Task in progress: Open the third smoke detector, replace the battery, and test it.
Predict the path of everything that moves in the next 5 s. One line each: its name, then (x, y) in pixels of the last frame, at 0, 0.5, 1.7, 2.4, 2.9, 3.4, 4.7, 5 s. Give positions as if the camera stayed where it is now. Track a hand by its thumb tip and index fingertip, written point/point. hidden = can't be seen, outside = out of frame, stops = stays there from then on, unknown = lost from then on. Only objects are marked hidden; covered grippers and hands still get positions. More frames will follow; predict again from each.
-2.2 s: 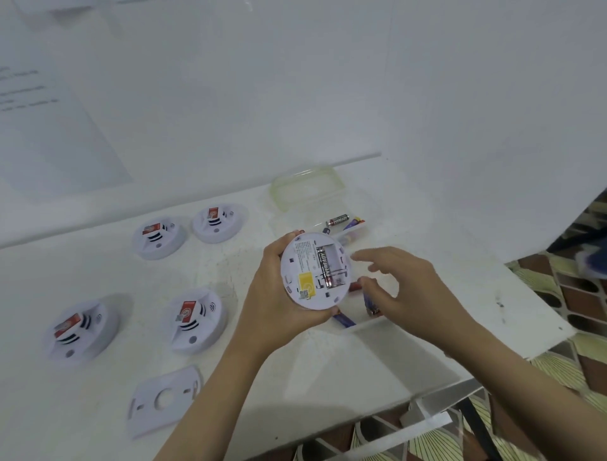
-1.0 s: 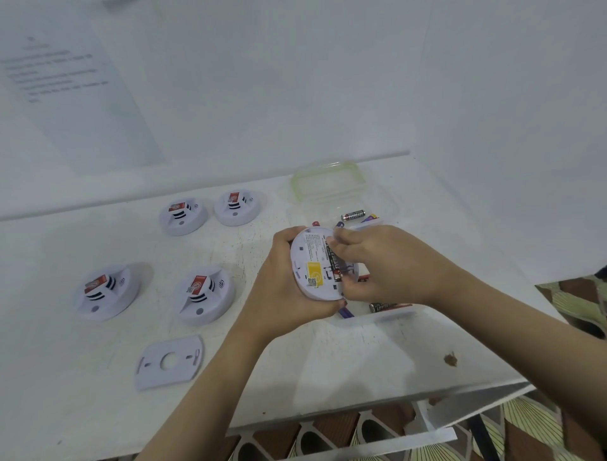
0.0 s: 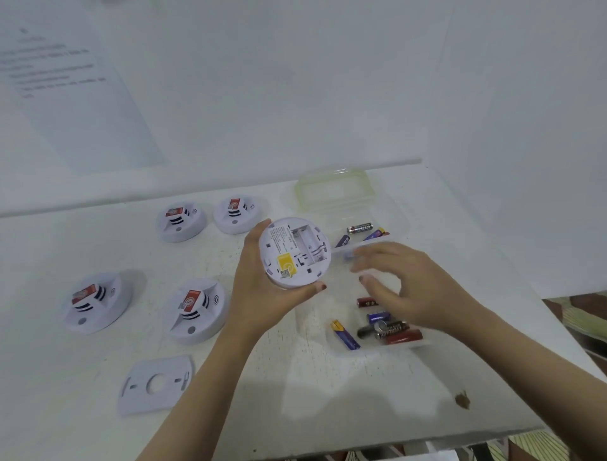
white round smoke detector: (295, 252) (299, 224) (313, 214) (294, 201) (296, 214) (292, 223) (143, 280) (91, 309)
black and silver battery: (359, 228) (355, 232) (330, 212) (311, 195) (312, 208) (308, 216) (171, 266) (121, 293)
blue and yellow battery: (376, 235) (376, 235) (376, 235) (376, 235) (361, 230) (330, 196) (136, 274) (62, 305)
left hand: (323, 289)/(281, 228) (321, 253)/(280, 193) (340, 243)/(311, 184) (318, 229)/(282, 181) (316, 239)/(287, 195) (315, 247)/(283, 201) (183, 311)/(122, 245) (127, 345)/(77, 279)
right hand: (362, 275)/(350, 274) (354, 224)/(345, 220) (329, 198)/(327, 199) (349, 181)/(334, 179) (373, 227)/(364, 226) (336, 198)/(335, 192) (165, 289)/(148, 243) (103, 319)/(81, 274)

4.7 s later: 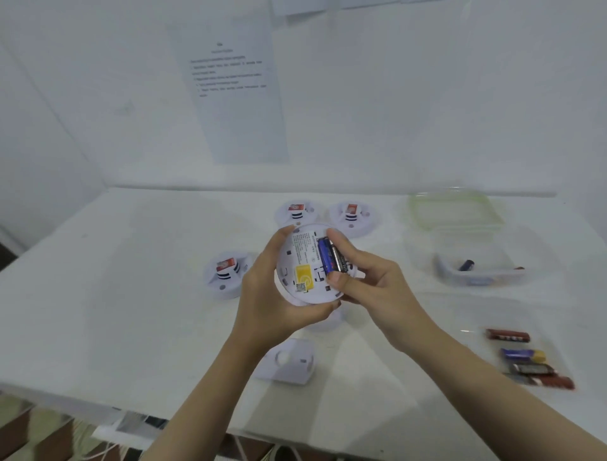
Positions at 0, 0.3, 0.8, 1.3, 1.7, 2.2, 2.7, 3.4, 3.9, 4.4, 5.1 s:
white round smoke detector: (314, 264) (259, 280) (215, 301) (197, 329) (188, 328) (187, 331) (192, 331) (195, 332) (187, 330) (189, 325) (203, 324)
white mounting plate: (285, 360) (285, 360) (285, 360) (273, 356) (231, 337) (206, 329) (205, 330) (209, 330) (207, 329) hidden hidden
black and silver battery: (338, 257) (282, 271) (235, 297) (215, 329) hidden hidden hidden hidden hidden hidden hidden
blue and yellow battery: (326, 258) (260, 271) (215, 298) (198, 328) (188, 328) hidden hidden hidden hidden hidden hidden
left hand: (341, 299)/(304, 230) (285, 317)/(251, 252) (231, 338)/(213, 270) (199, 372)/(199, 298) (192, 365)/(195, 294) (186, 370)/(188, 300) (191, 371)/(189, 301) (191, 371)/(188, 303) (192, 368)/(194, 294) (189, 364)/(193, 297) (199, 363)/(203, 293)
right hand: (328, 276)/(326, 233) (271, 290)/(267, 249) (232, 313)/(240, 261) (246, 366)/(253, 312) (197, 358)/(215, 308) (189, 349)/(188, 306) (186, 351)/(187, 304) (185, 352)/(206, 313) (160, 339)/(205, 279) (192, 320)/(203, 289) (196, 355)/(210, 296)

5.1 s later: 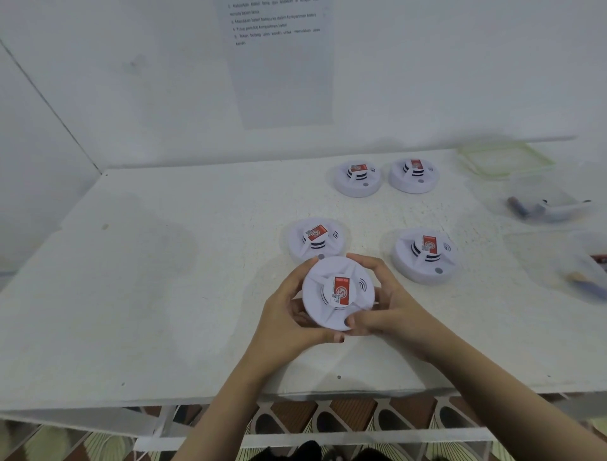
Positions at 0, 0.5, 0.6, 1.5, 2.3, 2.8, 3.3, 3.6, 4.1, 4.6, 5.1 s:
right hand: (349, 325)/(343, 262) (349, 324)/(345, 260) (350, 325)/(345, 261) (349, 326)/(346, 261) (345, 326)/(347, 262) (345, 325)/(348, 262) (362, 311)/(346, 261) stops

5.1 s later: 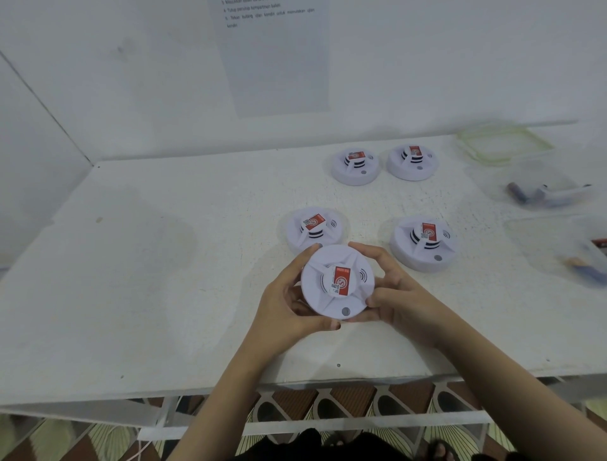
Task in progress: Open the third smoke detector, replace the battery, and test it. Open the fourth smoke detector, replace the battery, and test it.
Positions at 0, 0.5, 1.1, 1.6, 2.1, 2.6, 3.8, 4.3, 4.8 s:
white round smoke detector: (338, 281) (338, 281) (338, 280) (338, 279) (322, 247) (303, 171) (302, 176) stops
white round smoke detector: (355, 165) (355, 165) (355, 165) (355, 165) (355, 165) (355, 165) (348, 179) (364, 230) (360, 246)
white mounting plate: hidden hidden hidden hidden hidden hidden (349, 174) (364, 227) (363, 244)
left hand: (341, 315)/(321, 247) (341, 318)/(318, 249) (337, 316)/(319, 249) (338, 316)/(319, 249) (322, 288)/(307, 215) (303, 182)/(294, 156) (341, 211)/(312, 142) (367, 282)/(350, 195) (361, 297)/(352, 211)
right hand: (364, 302)/(345, 251) (364, 303)/(345, 251) (362, 301)/(345, 249) (363, 300)/(345, 248) (345, 276)/(333, 213) (319, 180)/(318, 151) (366, 183)/(358, 135) (364, 262)/(357, 203) (366, 277)/(353, 222)

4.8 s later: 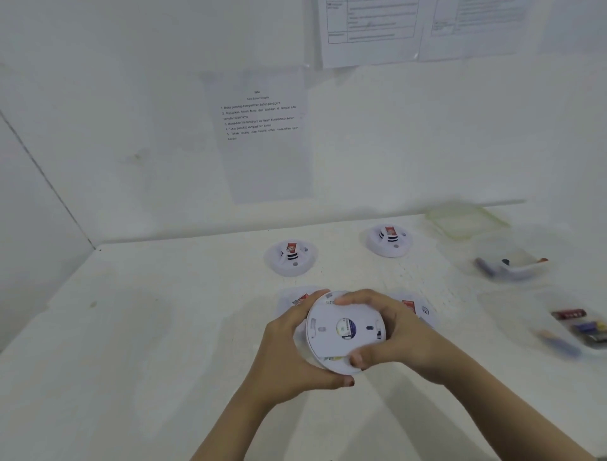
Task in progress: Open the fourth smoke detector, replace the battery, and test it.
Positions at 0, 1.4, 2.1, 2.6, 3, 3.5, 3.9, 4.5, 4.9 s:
white round smoke detector: (343, 331) (324, 324) (325, 289) (412, 291) (487, 294) (553, 287) (552, 274) (581, 279) (576, 273)
white mounting plate: (346, 329) (339, 314) (367, 372) stops
blue and yellow battery: hidden hidden (345, 286) (431, 291) (502, 294) (561, 289) (581, 310) (546, 333) (546, 333)
blue and yellow battery: hidden hidden (337, 287) (438, 289) (527, 290) outside (602, 268) outside outside
left hand: (348, 383)/(334, 297) (334, 367)/(325, 291) (333, 331)/(315, 262) (431, 338)/(409, 252) (514, 339)/(481, 258) (582, 328)/(560, 249) (581, 315)/(550, 244) outside/(577, 247) outside/(562, 243)
right hand: (350, 363)/(335, 309) (349, 334)/(332, 295) (370, 334)/(365, 293) (447, 287)/(440, 273) (513, 286)/(530, 277) outside/(600, 264) outside outside/(581, 261) outside/(584, 271)

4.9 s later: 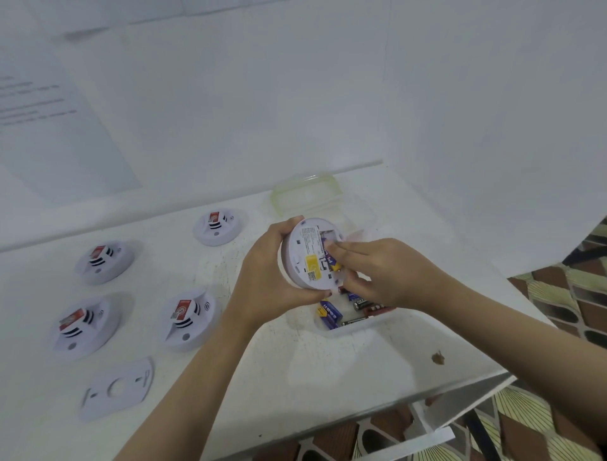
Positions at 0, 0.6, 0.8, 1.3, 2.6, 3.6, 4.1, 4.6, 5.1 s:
white round smoke detector: (315, 254) (286, 245) (281, 244) (263, 222) (295, 230) (280, 227) (251, 230) (253, 230) (264, 224)
blue and yellow battery: (329, 255) (353, 284) (345, 305) stops
navy and red battery: (321, 236) (321, 236) (321, 236) (320, 239) (310, 221) (292, 220) (263, 221) (266, 222) (278, 214)
navy and red battery: hidden hidden hidden (302, 242) hidden hidden (301, 241) (303, 234) (283, 209)
left hand: (331, 292)/(302, 223) (309, 281)/(271, 224) (306, 280)/(266, 225) (288, 248)/(256, 192) (315, 259)/(286, 196) (303, 250)/(270, 196) (273, 250)/(232, 204) (276, 249)/(237, 206) (287, 248)/(252, 197)
right hand: (341, 272)/(327, 249) (361, 289)/(345, 280) (346, 260)/(336, 257) (324, 234)/(307, 229) (308, 216)/(297, 194) (292, 212)/(291, 229) (299, 234)/(293, 232) (302, 235)/(299, 223) (288, 212)/(280, 199)

